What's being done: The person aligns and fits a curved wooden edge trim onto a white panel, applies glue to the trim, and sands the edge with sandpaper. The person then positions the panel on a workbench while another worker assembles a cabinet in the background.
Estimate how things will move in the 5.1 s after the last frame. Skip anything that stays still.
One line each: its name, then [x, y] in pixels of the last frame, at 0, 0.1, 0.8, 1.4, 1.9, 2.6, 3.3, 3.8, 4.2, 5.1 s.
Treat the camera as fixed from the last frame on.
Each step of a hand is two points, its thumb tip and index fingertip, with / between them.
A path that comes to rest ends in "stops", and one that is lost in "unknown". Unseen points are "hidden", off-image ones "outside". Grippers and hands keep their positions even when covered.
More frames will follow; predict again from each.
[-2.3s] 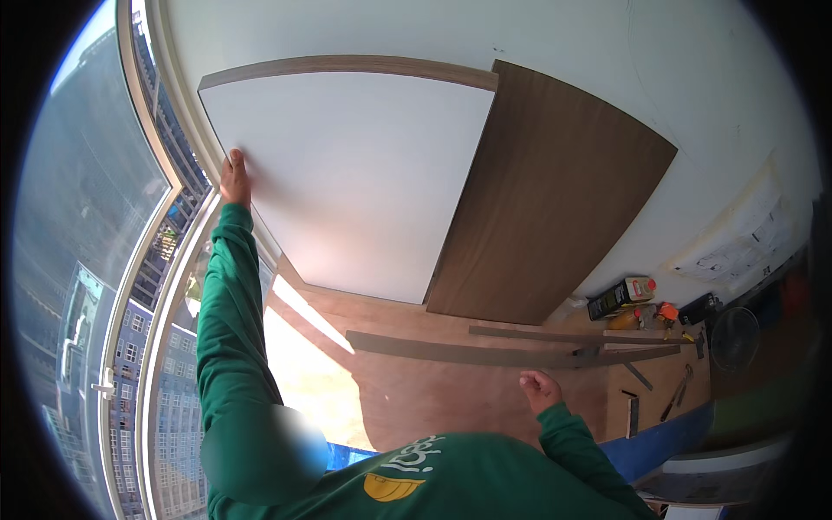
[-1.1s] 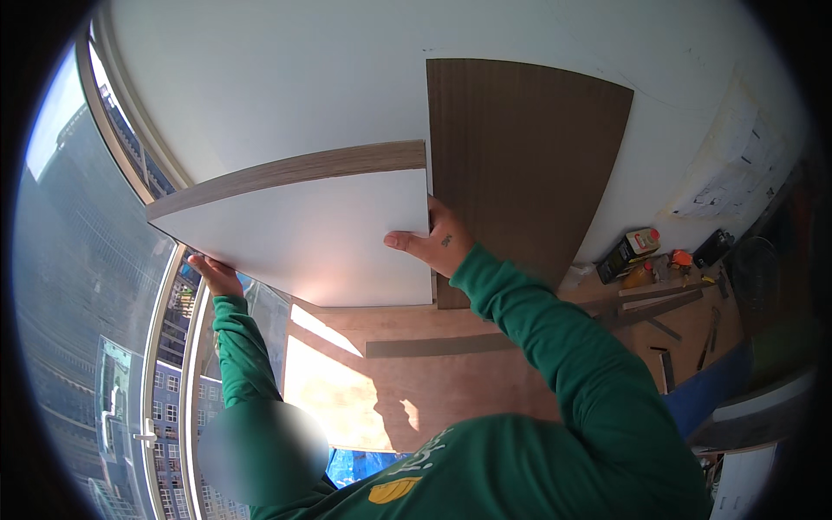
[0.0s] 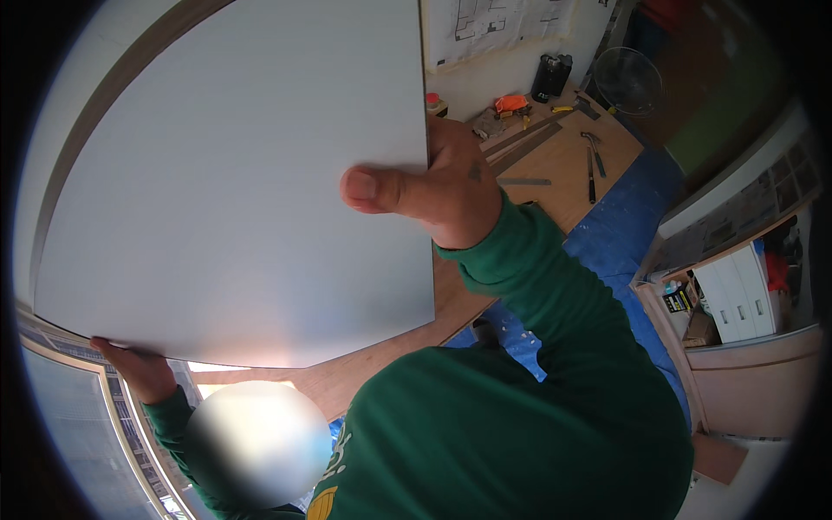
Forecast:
white panel with wood-grain edge and back: [241, 195] [225, 206] [353, 219] [495, 230] [517, 211] [515, 229] [548, 253] [509, 265] [509, 285] [488, 306]
metal file with black handle: [590, 173] [590, 173] [590, 173] [590, 173] [587, 171] [578, 178] [576, 127] [673, 99] [695, 131] [705, 131]
right hand: [347, 187]/[343, 170] [384, 215]/[366, 203] [421, 263]/[404, 223] [552, 179]/[554, 177] [568, 186]/[579, 194] [569, 205]/[570, 209] [531, 146]/[507, 137] [584, 74]/[534, 67] [601, 65]/[527, 86] [577, 117]/[535, 45]

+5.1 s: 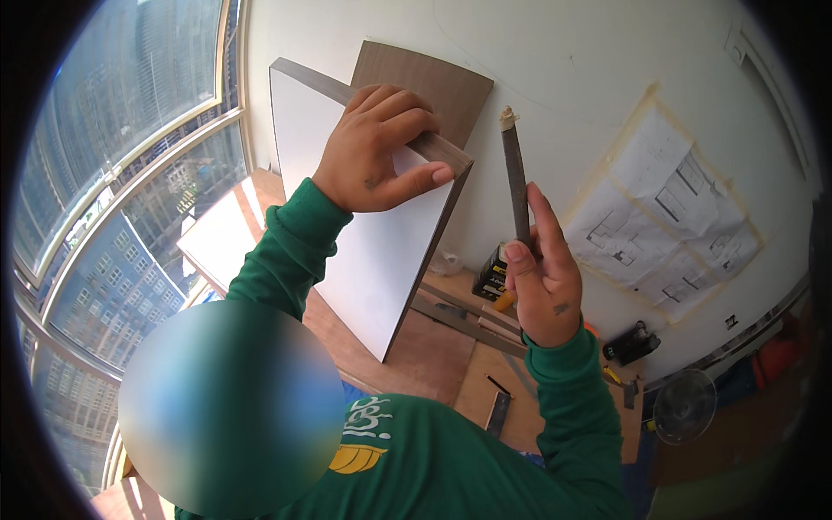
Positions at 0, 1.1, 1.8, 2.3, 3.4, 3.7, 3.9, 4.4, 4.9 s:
white panel with wood-grain edge and back: [367, 234] [357, 216] [357, 218] [358, 223] [367, 217] [367, 218] [373, 219] [369, 229] [364, 231]
metal file with black handle: [523, 227] [496, 220] [475, 191] [478, 178] [532, 214] [529, 211] [519, 212] [508, 202] [507, 192]
left hand: [449, 175]/[430, 130] [467, 197]/[441, 74] [466, 191]/[415, 52] [465, 191]/[420, 52] [456, 147]/[444, 147] [457, 156]/[455, 165] [456, 156]/[453, 166] [445, 164]/[446, 171] [442, 168]/[443, 175]
right hand: [512, 243]/[525, 191] [523, 256]/[516, 201] [516, 240]/[496, 181] [514, 224]/[498, 164] [537, 235]/[545, 185] [512, 224]/[525, 185] [490, 192]/[488, 181] [469, 171]/[468, 175] [463, 169]/[470, 165]

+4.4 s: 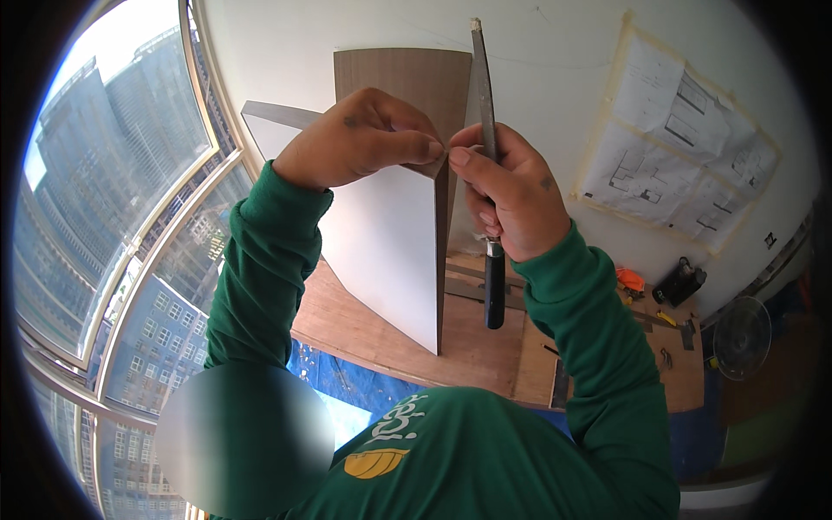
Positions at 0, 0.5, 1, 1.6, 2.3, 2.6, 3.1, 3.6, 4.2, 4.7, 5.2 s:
white panel with wood-grain edge and back: [377, 234] [373, 237] [370, 238] [372, 256] [325, 207] [325, 208] [328, 216] [333, 215] [345, 260] [385, 257] [439, 247]
metal file with black handle: [491, 175] [493, 163] [494, 168] [664, 179] [697, 221] [698, 216] [643, 206] [656, 209] [583, 269] [577, 306] [526, 389]
left hand: [432, 152]/[438, 158] [430, 157]/[435, 162] [430, 153]/[439, 159] [434, 159]/[424, 134] [453, 166]/[431, 152] [454, 174]/[428, 147] [452, 172]/[427, 142] [449, 169]/[425, 139] [414, 212]/[396, 166] [408, 203]/[404, 169] [404, 177]/[403, 142]
right hand: [458, 152]/[460, 155] [449, 152]/[459, 144] [451, 151]/[458, 144] [763, 166]/[685, 83] unknown

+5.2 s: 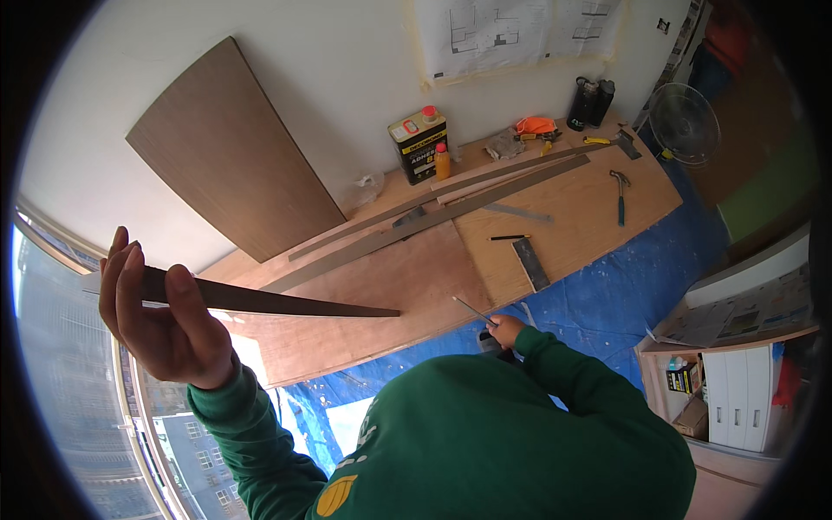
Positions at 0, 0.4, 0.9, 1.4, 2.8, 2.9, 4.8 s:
white panel with wood-grain edge and back: [247, 299] [261, 263] [268, 247] [268, 262] [271, 272] [270, 273] hidden
metal file with black handle: [486, 318] [529, 252] [553, 227] [569, 239] stops
yellow glue bottle with red cap: [442, 162] [442, 162] [442, 162] [442, 162] [477, 161] [478, 159] [454, 262]
left hand: [163, 268]/[130, 248] [153, 252]/[123, 228] [142, 257]/[107, 265] [131, 273]/[101, 291] [129, 288]/[108, 307] [129, 289]/[106, 310] unknown
right hand: [487, 327]/[489, 328] [531, 267]/[534, 260] [557, 246]/[563, 237] [540, 216]/[546, 221] [467, 181]/[468, 158] [468, 181]/[468, 156] [443, 256]/[441, 264]

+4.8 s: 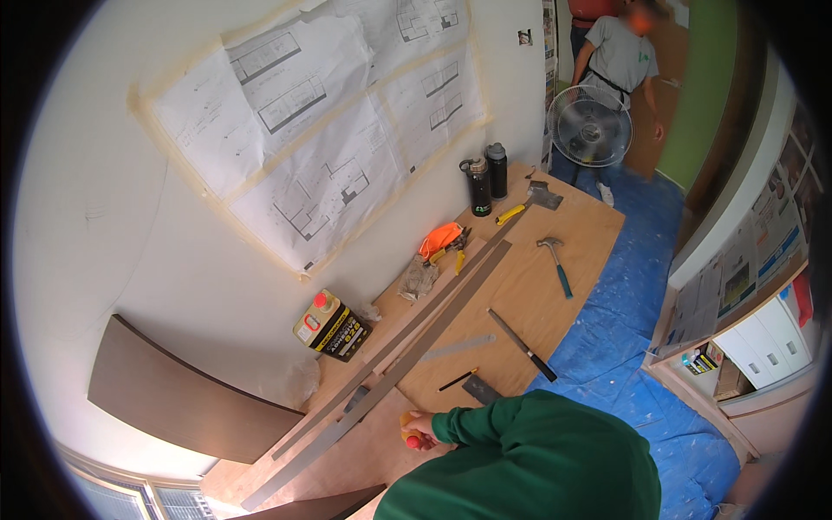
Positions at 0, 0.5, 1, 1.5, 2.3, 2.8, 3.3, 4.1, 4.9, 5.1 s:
yellow glue bottle with red cap: [412, 430] [408, 413] [401, 408] [314, 386] [119, 430] [111, 443] [104, 421] [97, 443] [95, 454] [95, 455]
right hand: [400, 425]/[403, 430] [403, 411]/[403, 419] [399, 406]/[397, 412] [335, 369]/[321, 382] [115, 429]/[113, 420] [106, 448]/[107, 428] [102, 426]/[103, 409] [99, 459]/[94, 426] unknown

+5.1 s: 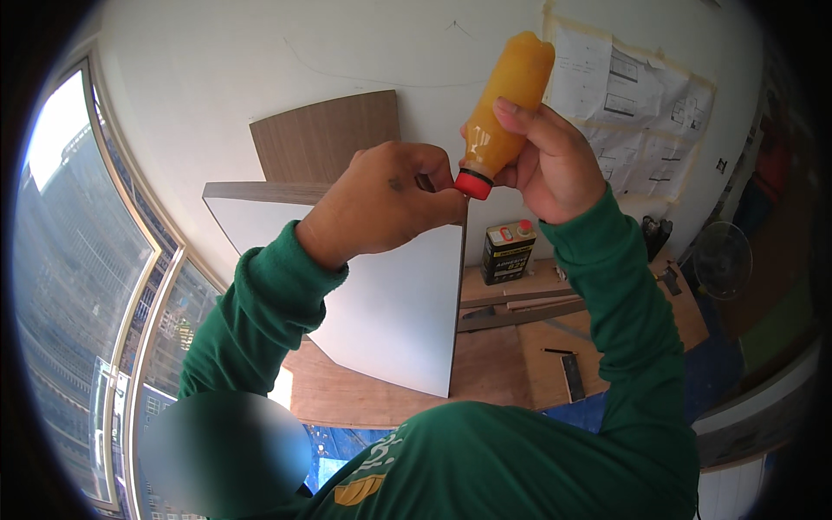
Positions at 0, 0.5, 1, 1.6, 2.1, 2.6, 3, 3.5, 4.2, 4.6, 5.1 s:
white panel with wood-grain edge and back: [377, 292] [377, 292] [378, 292] [381, 287] [380, 280] [423, 318] [443, 249] hidden hidden hidden hidden
yellow glue bottle with red cap: [507, 114] [506, 115] [506, 111] [508, 106] [510, 108] [573, 216] [556, 367] [582, 393] [583, 395] [581, 397] [581, 386]
left hand: [446, 203]/[438, 206] [452, 206]/[441, 201] [451, 207]/[437, 188] [450, 203]/[429, 173] [456, 194]/[430, 170] [424, 190]/[415, 171] [438, 194]/[423, 178] [429, 204]/[429, 147] [431, 206]/[435, 146] [424, 200]/[426, 143] [425, 199]/[431, 148]
right hand: [506, 102]/[483, 107] [511, 96]/[485, 107] [508, 94]/[487, 102] [506, 95]/[489, 100] [504, 101]/[490, 103] [581, 204]/[565, 207] [570, 348]/[558, 356] [598, 379]/[585, 385] [601, 385]/[584, 389] [598, 389]/[577, 393] [597, 378]/[576, 383]

